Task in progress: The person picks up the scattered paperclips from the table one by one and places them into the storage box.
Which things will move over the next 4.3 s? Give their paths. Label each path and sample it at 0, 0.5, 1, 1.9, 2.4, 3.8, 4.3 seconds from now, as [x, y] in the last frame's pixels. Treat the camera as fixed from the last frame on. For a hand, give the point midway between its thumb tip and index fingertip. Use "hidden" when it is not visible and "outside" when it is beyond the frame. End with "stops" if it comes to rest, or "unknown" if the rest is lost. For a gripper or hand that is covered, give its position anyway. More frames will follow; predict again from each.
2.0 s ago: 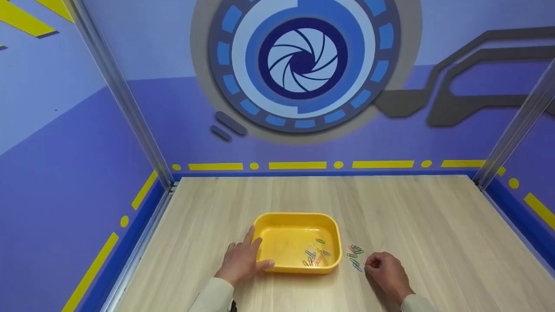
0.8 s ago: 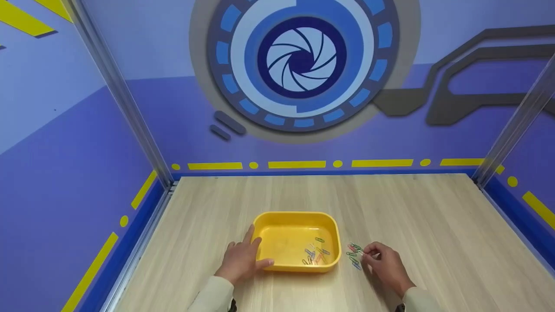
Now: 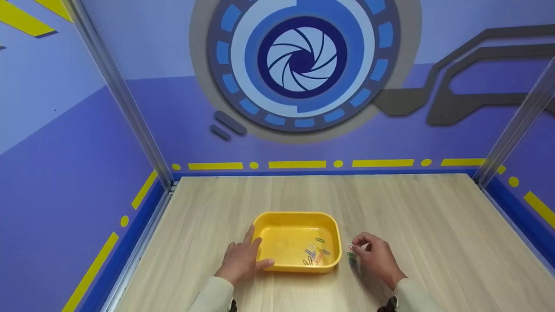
pale pink paperclip: [350, 245] [342, 241] [331, 236] hidden hidden hidden hidden
right hand: [355, 247] [347, 244] [337, 239] [331, 237] [342, 237] [369, 253] [363, 248]

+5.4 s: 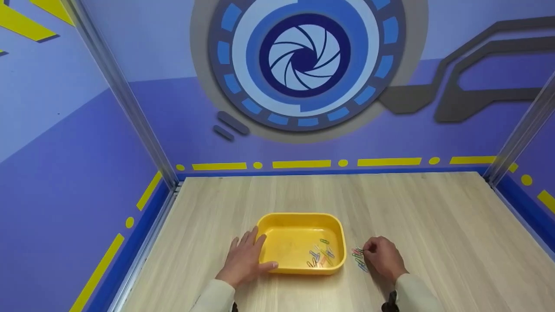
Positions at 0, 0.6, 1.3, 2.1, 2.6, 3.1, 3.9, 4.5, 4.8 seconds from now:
green paperclip: [364, 250] [366, 251] [362, 247] [352, 239] [343, 235] [334, 233] [325, 233] [322, 231] [325, 240]
right hand: [367, 254] [370, 253] [366, 250] [355, 242] [346, 239] [338, 239] [329, 238] [326, 235] [328, 233]

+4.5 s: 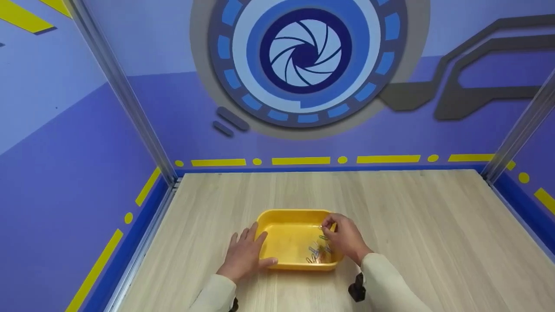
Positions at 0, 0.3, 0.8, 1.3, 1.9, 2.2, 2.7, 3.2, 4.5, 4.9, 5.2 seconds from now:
right hand: [325, 231] [327, 229] [343, 230] [355, 234] [362, 242] stops

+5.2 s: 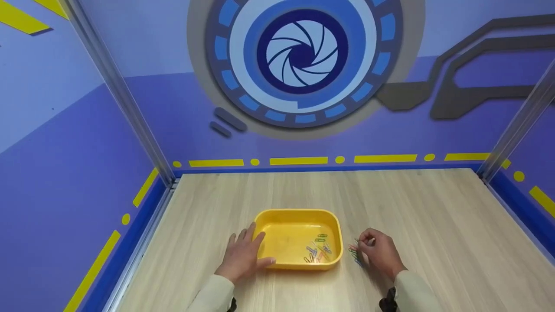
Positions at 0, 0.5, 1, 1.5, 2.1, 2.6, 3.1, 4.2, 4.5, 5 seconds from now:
green paperclip: [356, 240] [353, 236] [345, 232] [333, 228] [322, 228] [312, 231] [308, 237] [300, 257] stops
right hand: [362, 245] [357, 242] [348, 236] [338, 233] [326, 232] [317, 235] [313, 239] [351, 236] [357, 237] [359, 243]

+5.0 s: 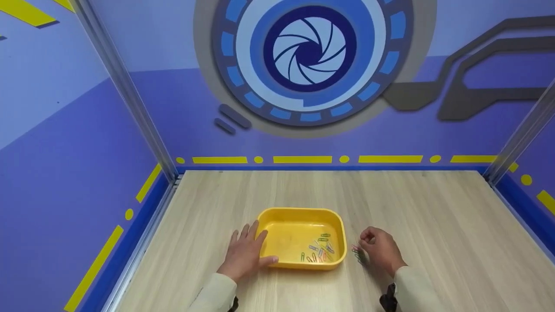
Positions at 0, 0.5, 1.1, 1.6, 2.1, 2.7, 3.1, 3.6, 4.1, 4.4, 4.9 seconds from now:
pale paperclip: hidden [359, 248] [360, 248] [361, 250] [359, 248] [356, 243] [349, 236] [329, 235] [317, 238] hidden hidden
right hand: [363, 244] [364, 247] [364, 251] [364, 253] [363, 250] [359, 245] [352, 239] [332, 238] [320, 240] [327, 238] [346, 233]

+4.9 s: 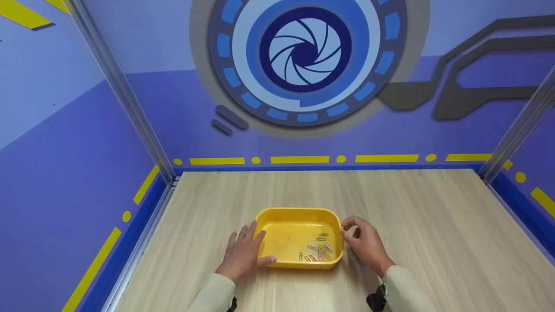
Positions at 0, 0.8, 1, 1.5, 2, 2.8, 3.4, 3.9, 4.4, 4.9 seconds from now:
red paperclip: [352, 247] [352, 247] [352, 247] [352, 247] [352, 246] [351, 242] [347, 236] [337, 232] [326, 232] [319, 233]
right hand: [344, 232] [358, 245] [357, 247] [354, 248] [357, 250] [354, 245] [350, 239] [340, 234] [328, 235] [322, 237]

